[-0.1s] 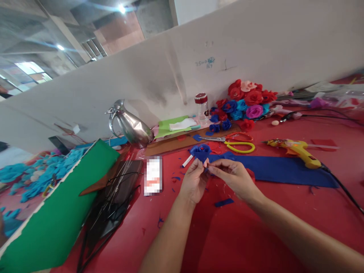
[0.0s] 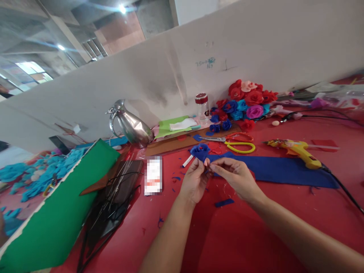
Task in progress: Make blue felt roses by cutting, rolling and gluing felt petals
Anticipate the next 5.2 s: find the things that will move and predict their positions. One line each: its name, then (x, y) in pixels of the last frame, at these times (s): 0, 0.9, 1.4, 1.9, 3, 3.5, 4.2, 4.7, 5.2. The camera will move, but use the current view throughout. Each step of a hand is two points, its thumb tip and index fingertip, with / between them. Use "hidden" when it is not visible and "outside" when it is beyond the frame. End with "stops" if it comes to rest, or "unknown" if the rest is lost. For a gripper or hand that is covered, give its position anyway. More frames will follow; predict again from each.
blue felt rose: (201, 153) (200, 151) (193, 150) (204, 156) (214, 157) (214, 158) (212, 157) (217, 162) (219, 164)
blue felt petal: hidden (217, 157) (211, 163) (216, 166) hidden hidden hidden hidden hidden
left hand: (208, 160)/(205, 167) (207, 161)/(201, 163) (203, 160)/(198, 163) (207, 164)/(206, 165) (211, 165)/(212, 168) (208, 166)/(210, 166) (209, 165)/(210, 164) (213, 167)/(215, 170) (213, 168)/(216, 172)
right hand: (210, 166)/(209, 169) (218, 160)/(223, 163) (217, 165)/(224, 166) (222, 169)/(227, 172) (219, 162)/(223, 172) (219, 162)/(224, 168) (224, 158)/(227, 170) (224, 156)/(219, 156) (223, 158)/(219, 158)

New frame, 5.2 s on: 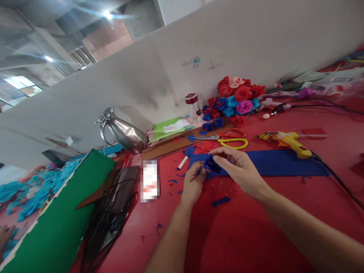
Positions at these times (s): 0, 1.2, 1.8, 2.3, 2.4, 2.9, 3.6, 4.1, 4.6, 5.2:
blue felt rose: (212, 163) hidden (208, 157) (203, 157) (203, 157) (209, 160) (206, 158) (203, 156) (181, 155) (178, 157)
right hand: (214, 157)/(211, 158) (218, 152)/(217, 157) (215, 155)/(217, 161) (213, 157)/(216, 161) (213, 156)/(216, 160) (215, 156)/(215, 160) (213, 161)/(212, 151) (215, 157)/(213, 155) (212, 179)/(205, 174) (214, 176)/(211, 180)

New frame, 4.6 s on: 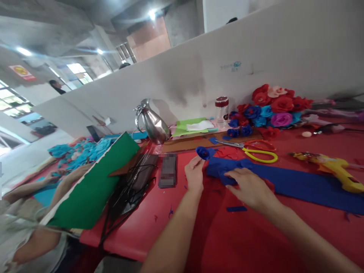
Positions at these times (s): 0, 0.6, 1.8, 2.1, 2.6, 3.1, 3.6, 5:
blue felt rose: (202, 153) (200, 154) (213, 154) (207, 151) (210, 154) stops
blue felt petal: (229, 177) (231, 174) (227, 170) stops
left hand: (206, 158)/(206, 156) (209, 159)/(207, 159) (223, 160)/(216, 165) (224, 163)/(218, 158) (228, 163)/(220, 163) (225, 162)/(220, 166) (229, 165)/(221, 169) (224, 163)/(215, 167)
right hand: (229, 184)/(223, 177) (232, 181)/(227, 185) (233, 168)/(237, 167) (234, 158)/(233, 164) (227, 167)/(232, 169) (228, 167)/(232, 171) (229, 167)/(231, 170) (235, 161)/(234, 165)

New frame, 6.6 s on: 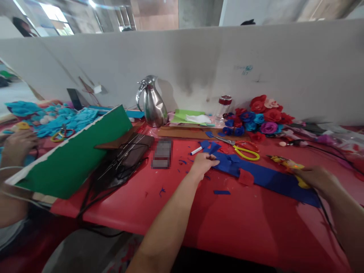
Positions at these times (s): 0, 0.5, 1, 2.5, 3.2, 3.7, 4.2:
yellow hot glue gun: (296, 169) (318, 161) (295, 175) (252, 185) (257, 185) (297, 162) (296, 164)
blue felt petal: (214, 160) (224, 174) (218, 179) (218, 179) (218, 179) (218, 164) (223, 164)
left hand: (221, 163)/(216, 161) (224, 174)/(218, 169) (217, 177)/(214, 171) (214, 180)/(216, 175) (213, 180)/(215, 174) (214, 166)/(213, 166) (218, 163)/(217, 164)
right hand: (289, 163)/(298, 173) (301, 157)/(298, 158) (280, 176)/(280, 183) (241, 193)/(244, 201) (248, 191)/(255, 201) (278, 159)/(288, 162) (274, 162)/(272, 159)

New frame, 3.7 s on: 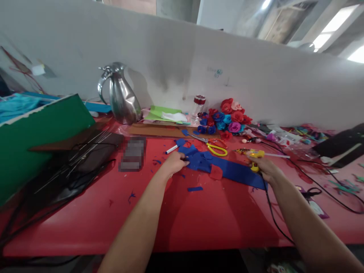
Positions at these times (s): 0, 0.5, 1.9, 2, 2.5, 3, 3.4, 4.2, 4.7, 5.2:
blue felt rose: (181, 143) (182, 142) (195, 149) (197, 149) (196, 146) (199, 145) (201, 145) (200, 146) (201, 149) (205, 151)
blue felt petal: (193, 162) (197, 162) (215, 144) (214, 144) (212, 145) (210, 146) (211, 146) hidden hidden hidden
left hand: (189, 164)/(188, 164) (193, 162)/(192, 162) (201, 154)/(194, 161) (203, 154)/(195, 163) (205, 157)/(196, 166) (203, 155)/(196, 164) (202, 155)/(196, 163) (203, 155)/(194, 162) (204, 156)/(199, 158) (207, 158)/(201, 161)
right hand: (242, 154)/(249, 157) (238, 158)/(237, 155) (216, 143)/(217, 145) (217, 143)/(216, 145) (215, 143)/(212, 148) (214, 144)/(207, 150) (215, 144)/(209, 153) (207, 149)/(207, 154) (202, 155)/(203, 154) (200, 157)/(201, 152)

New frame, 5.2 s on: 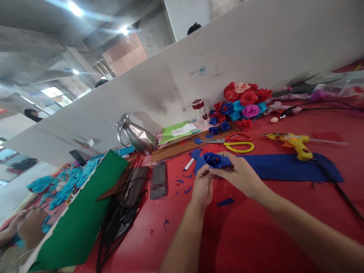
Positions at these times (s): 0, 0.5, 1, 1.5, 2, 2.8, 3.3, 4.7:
blue felt rose: (215, 161) (210, 156) (209, 154) (212, 154) (203, 154) (209, 156) (206, 155) (202, 154)
left hand: (220, 168)/(217, 171) (210, 163)/(212, 170) (211, 162)/(212, 172) (215, 164)/(217, 168) (210, 161)/(211, 168) (214, 165)/(217, 171) (214, 166)/(219, 169) (212, 163)/(215, 165)
right hand: (210, 170)/(212, 163) (221, 158)/(220, 154) (211, 163)/(217, 165) (213, 163)/(216, 166) (230, 155)/(229, 154) (211, 164)/(215, 166) (214, 162)/(212, 163) (219, 163)/(215, 154)

